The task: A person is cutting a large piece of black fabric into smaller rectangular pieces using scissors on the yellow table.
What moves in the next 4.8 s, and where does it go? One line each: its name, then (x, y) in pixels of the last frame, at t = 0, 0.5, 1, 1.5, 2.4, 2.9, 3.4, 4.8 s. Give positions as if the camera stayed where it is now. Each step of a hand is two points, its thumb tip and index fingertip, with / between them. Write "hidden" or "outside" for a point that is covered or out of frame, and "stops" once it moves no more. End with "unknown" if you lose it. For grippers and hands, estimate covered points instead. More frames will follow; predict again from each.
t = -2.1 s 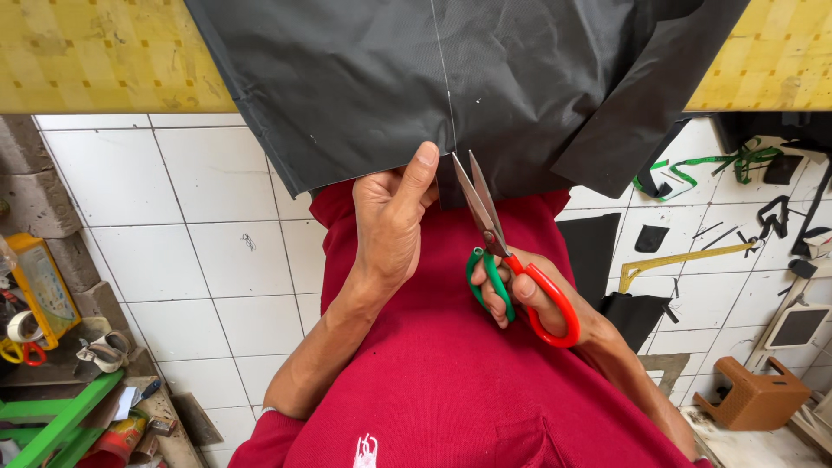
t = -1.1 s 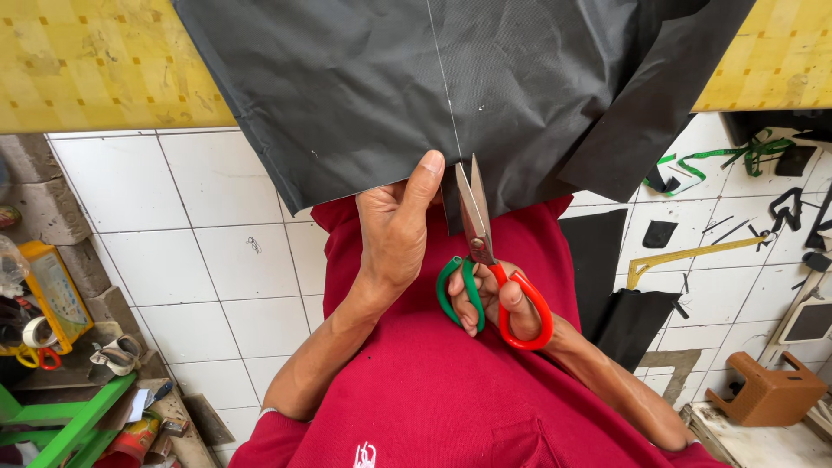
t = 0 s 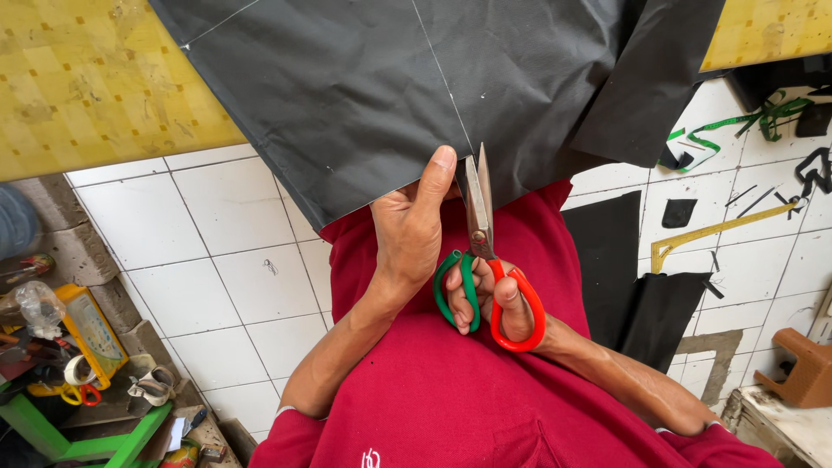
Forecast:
scissors with red and green handles: (482, 247) (481, 244) (485, 244) (497, 244) (503, 237) (504, 237) (524, 241) (545, 236)
large black fabric sheet: (455, 86) (458, 82) (457, 83) (467, 82) (478, 53) (460, 59) (469, 82) (481, 84)
left hand: (451, 179)/(453, 158) (454, 182)/(456, 161) (453, 181)/(453, 160) (461, 166)/(466, 144) (486, 176)/(511, 161) (466, 179)/(486, 160) (494, 177)/(480, 142) (492, 184)/(486, 154)
right hand: (516, 290)/(448, 292) (516, 287)/(451, 293) (512, 281)/(459, 286) (526, 287)/(462, 286) (518, 270)/(451, 265) (516, 273)/(460, 271) (539, 282)/(499, 281) (549, 283)/(535, 281)

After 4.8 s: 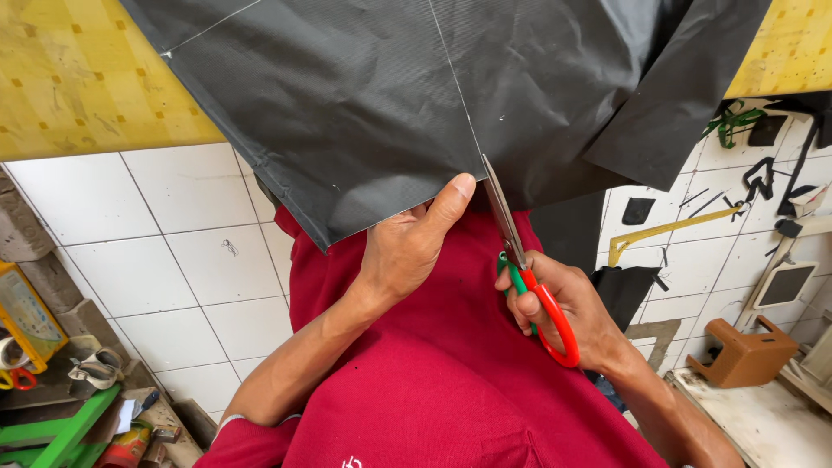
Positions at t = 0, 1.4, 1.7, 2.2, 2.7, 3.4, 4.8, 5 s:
scissors with red and green handles: (517, 257) (494, 230) (491, 223) (484, 208) (479, 203) (469, 182) (453, 143) (451, 142)
large black fabric sheet: (462, 91) (442, 73) (443, 64) (443, 42) (449, 22) outside outside outside
left hand: (467, 199)/(463, 166) (457, 208)/(458, 172) (458, 207)/(455, 171) (454, 203)/(451, 166) (381, 295)/(375, 289) outside outside outside
right hand: (519, 310)/(504, 300) (486, 279)/(474, 276) (488, 278)/(479, 277) (477, 253)/(467, 261) (474, 246)/(467, 258) (463, 226)/(461, 239) (444, 180)/(443, 212) (439, 182)/(441, 211)

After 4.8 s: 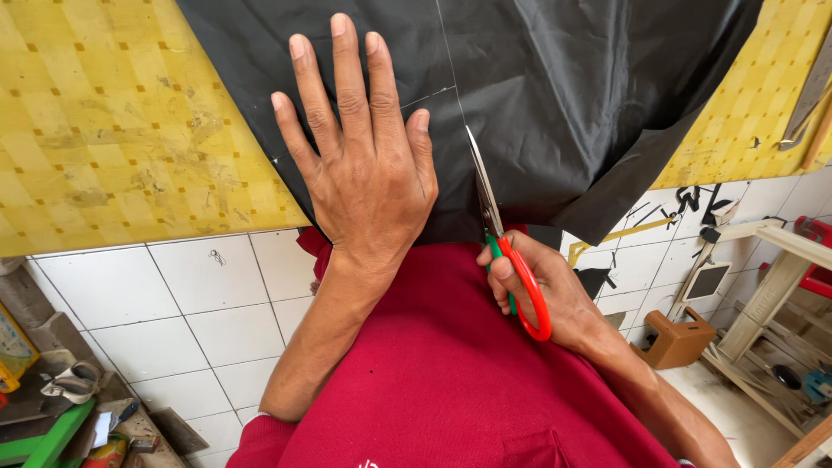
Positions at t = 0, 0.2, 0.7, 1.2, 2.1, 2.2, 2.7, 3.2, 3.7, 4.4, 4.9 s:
scissors with red and green handles: (497, 231) (495, 230) (495, 221) (490, 203) (482, 176) (483, 176) (482, 162) (463, 218) (462, 218) (458, 198) (457, 189)
large black fabric sheet: (494, 104) (492, 102) (487, 92) (489, 79) (482, 24) (480, 15) (479, 2) (473, 80) (445, 77) outside outside
left hand: (424, 120)/(372, 43) (424, 119)/(372, 43) (420, 115)/(370, 41) (423, 116)/(371, 39) (424, 109)/(371, 35) (422, 109)/(370, 35) (422, 106)/(370, 38) (402, 191)/(366, 130) (367, 103)/(324, 29) (357, 98)/(319, 28) (358, 98)/(321, 26)
right hand: (496, 263)/(484, 275) (491, 263)/(483, 275) (490, 257)/(482, 269) (482, 238)/(480, 256) (472, 211)/(480, 248) (471, 210)/(482, 248) (471, 198)/(482, 237) (455, 253)/(461, 278) (457, 253)/(451, 268) (451, 232)/(450, 255) (446, 226)/(454, 255)

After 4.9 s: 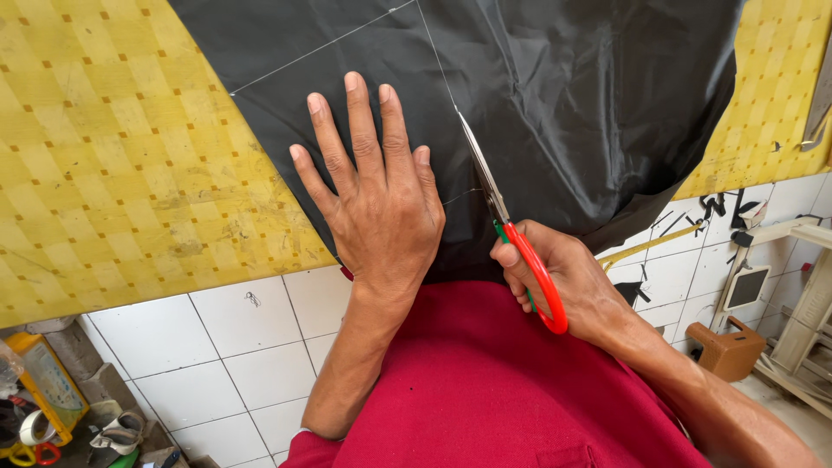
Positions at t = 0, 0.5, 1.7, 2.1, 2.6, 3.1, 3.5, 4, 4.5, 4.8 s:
scissors with red and green handles: (503, 217) (499, 206) (484, 170) (479, 155) (477, 140) (468, 122) (461, 107) (456, 92) (447, 69) (448, 67)
right hand: (497, 251)/(506, 277) (494, 242)/(511, 271) (477, 202)/(499, 244) (470, 188)/(498, 237) (467, 177)/(489, 220) (456, 160)/(485, 205) (454, 140)/(458, 185) (449, 121)/(453, 171) (437, 98)/(445, 155) (436, 98)/(445, 152)

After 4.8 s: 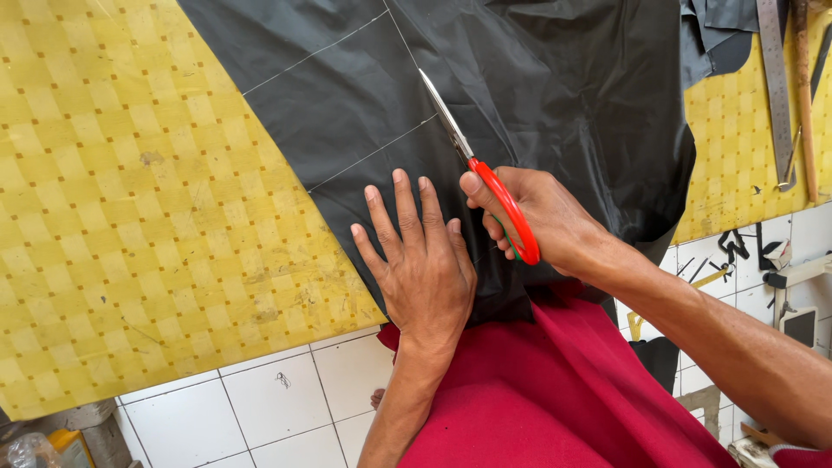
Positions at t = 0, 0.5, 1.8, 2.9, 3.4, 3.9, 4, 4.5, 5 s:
scissors with red and green handles: (471, 159) (465, 141) (443, 98) (427, 68) (415, 45) (404, 23) (404, 21) (397, 8) outside
right hand: (465, 181)/(473, 219) (459, 160)/(470, 204) (437, 115)/(453, 168) (421, 84)/(436, 142) (405, 58)/(429, 123) (396, 33)/(422, 105) (397, 32)/(423, 104) (389, 21)/(417, 91) (379, 8)/(409, 83)

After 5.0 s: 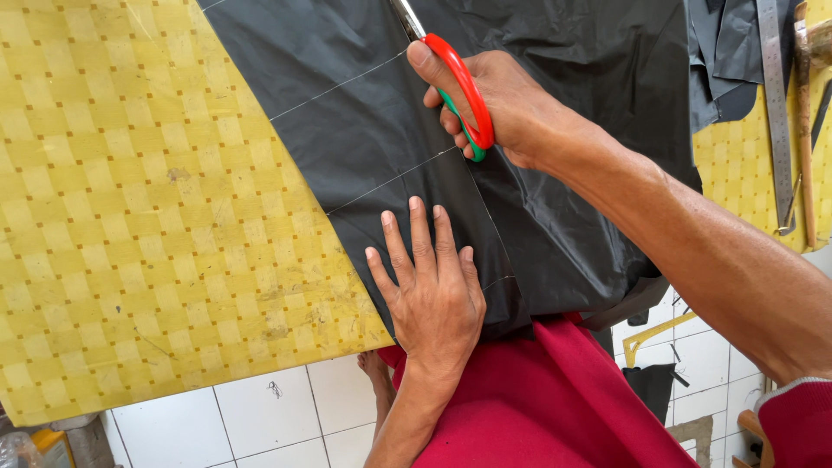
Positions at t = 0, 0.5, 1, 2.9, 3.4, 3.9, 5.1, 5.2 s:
scissors with red and green handles: (421, 39) (416, 29) (410, 17) (677, 65) hidden hidden (510, 281) (509, 280)
black fabric strip with chalk lines: hidden hidden hidden (374, 216) (383, 241) (377, 249) (350, 257) (350, 257)
left hand: (464, 253)/(439, 215) (464, 254)/(439, 215) (465, 254)/(439, 215) (340, 356)/(292, 356) (383, 365)/(379, 371) (368, 322)/(330, 310) (413, 296)/(421, 303) (412, 297)/(421, 303)
right hand: (414, 51)/(434, 117) (408, 42)/(429, 111) (399, 29)/(421, 103) (628, 50)/(667, 36) unknown

